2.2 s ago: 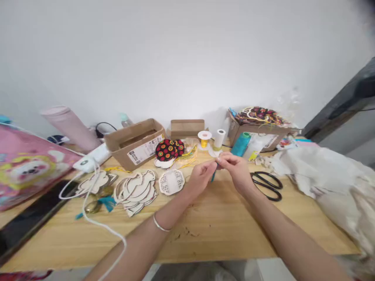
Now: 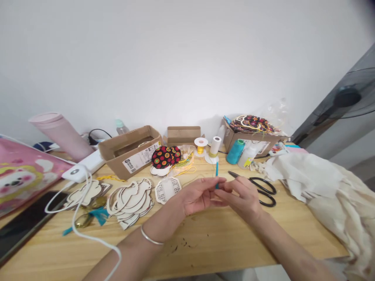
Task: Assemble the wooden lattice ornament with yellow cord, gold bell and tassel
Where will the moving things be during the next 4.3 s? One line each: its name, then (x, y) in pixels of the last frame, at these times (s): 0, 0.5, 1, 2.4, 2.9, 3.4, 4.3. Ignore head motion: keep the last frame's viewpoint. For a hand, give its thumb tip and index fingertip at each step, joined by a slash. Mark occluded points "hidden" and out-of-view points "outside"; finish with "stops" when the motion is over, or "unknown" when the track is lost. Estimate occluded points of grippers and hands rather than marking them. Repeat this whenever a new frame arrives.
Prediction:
teal tassel: (217, 174) (220, 190) (222, 182) (234, 192) (234, 195) (235, 196) (238, 200)
black scissors: (257, 188) (257, 188) (257, 188) (262, 219) (266, 221) (267, 223) (272, 220)
left hand: (219, 179)/(225, 181) (227, 183)/(228, 188) (228, 184)/(228, 191) (235, 194)/(238, 206) (237, 195)/(240, 208) (239, 198)/(240, 213) (238, 202)/(242, 215)
right hand: (219, 190)/(218, 192) (225, 211)/(219, 213) (245, 197)/(242, 187) (247, 227)/(243, 209) (247, 226)/(250, 223) (251, 224)/(252, 224) (253, 229)/(248, 217)

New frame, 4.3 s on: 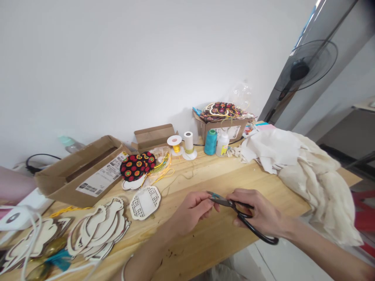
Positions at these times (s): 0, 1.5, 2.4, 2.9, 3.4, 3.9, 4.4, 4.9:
teal tassel: (214, 196) (206, 193) (194, 181) (195, 181) (194, 182) (188, 184) (190, 200) (176, 200)
black scissors: (241, 214) (247, 166) (231, 201) (233, 206) stops
left hand: (214, 199)/(220, 211) (212, 194)/(218, 199) (199, 183)/(206, 183) (200, 182)/(206, 184) (199, 185)/(204, 175) (176, 169)/(173, 158) (194, 193)/(196, 203) (177, 191)/(185, 194)
right hand: (231, 222)/(227, 209) (244, 169)/(245, 167) (232, 201)/(227, 193) (235, 170)/(231, 157) (242, 159)/(235, 150) (195, 191)/(200, 203) (204, 194)/(205, 187) (195, 181)/(192, 183)

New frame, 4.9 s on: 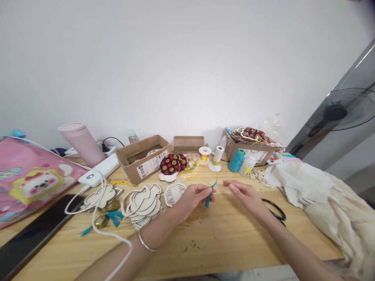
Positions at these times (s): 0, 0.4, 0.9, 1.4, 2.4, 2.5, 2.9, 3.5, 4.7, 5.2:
teal tassel: (209, 197) (210, 193) (216, 193) (230, 191) (228, 197) (223, 204) (222, 208) (234, 184) (240, 188) (240, 188)
wooden lattice ornament: (174, 194) (174, 194) (180, 196) (195, 188) (209, 201) (209, 203) (208, 203) (209, 203) (200, 178) (204, 187)
thin gold thread: hidden hidden (203, 182) (215, 180) (218, 180) (209, 187) (208, 190) (217, 181) hidden (216, 179)
left hand: (212, 188)/(216, 195) (206, 191)/(208, 189) (182, 205)/(184, 177) (197, 198)/(196, 173) (209, 195)/(210, 183) (208, 190)/(210, 183) (207, 185)/(208, 187) (210, 220)/(214, 186) (204, 187)/(195, 166) (213, 192)/(211, 178)
right hand: (230, 184)/(223, 188) (213, 177)/(211, 182) (214, 176)/(215, 185) (222, 173)/(225, 183) (216, 182)/(222, 192) (210, 188)/(216, 198) (209, 193)/(208, 201) (228, 181)/(228, 178) (251, 153)/(251, 151) (216, 179)/(215, 179)

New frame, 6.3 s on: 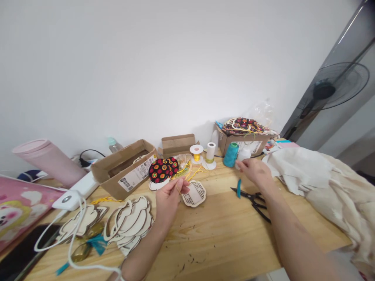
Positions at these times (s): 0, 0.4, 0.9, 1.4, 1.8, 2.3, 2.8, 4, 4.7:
thin gold thread: (189, 178) (187, 190) (194, 203) stops
left hand: (183, 180)/(185, 178) (192, 186)/(198, 188) (202, 191)/(205, 203) stops
right hand: (239, 161)/(240, 168) (235, 154)/(231, 155) (233, 172)/(230, 175) (231, 172)/(229, 175) (231, 176)/(231, 179) (225, 174)/(224, 177) (220, 172)/(219, 176) (245, 165)/(247, 169) (231, 174)/(229, 178)

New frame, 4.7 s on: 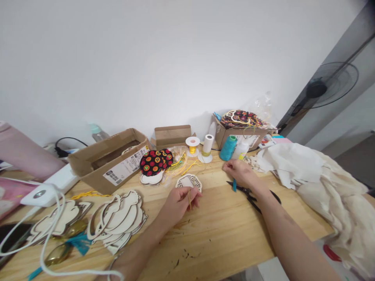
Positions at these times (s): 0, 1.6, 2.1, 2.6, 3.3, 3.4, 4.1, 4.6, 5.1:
right hand: (227, 168)/(225, 172) (260, 163)/(256, 164) (256, 156)/(255, 158) (235, 154)/(231, 160) (219, 160)/(221, 163) (218, 159)/(219, 161) (214, 162)/(216, 160) (259, 153)/(260, 158) unknown

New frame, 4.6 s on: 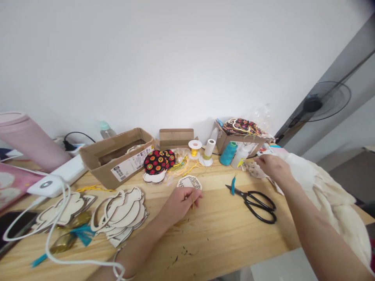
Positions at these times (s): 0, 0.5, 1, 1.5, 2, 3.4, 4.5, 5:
thin gold thread: (193, 198) (193, 199) (191, 201) (195, 188) (194, 190) (200, 203) stops
left hand: (201, 190)/(203, 201) (200, 191)/(202, 201) (197, 193)/(196, 205) (201, 192)/(197, 181) (192, 185)/(194, 185) (201, 202)/(203, 202) (203, 207)/(206, 204) (203, 203)/(206, 203)

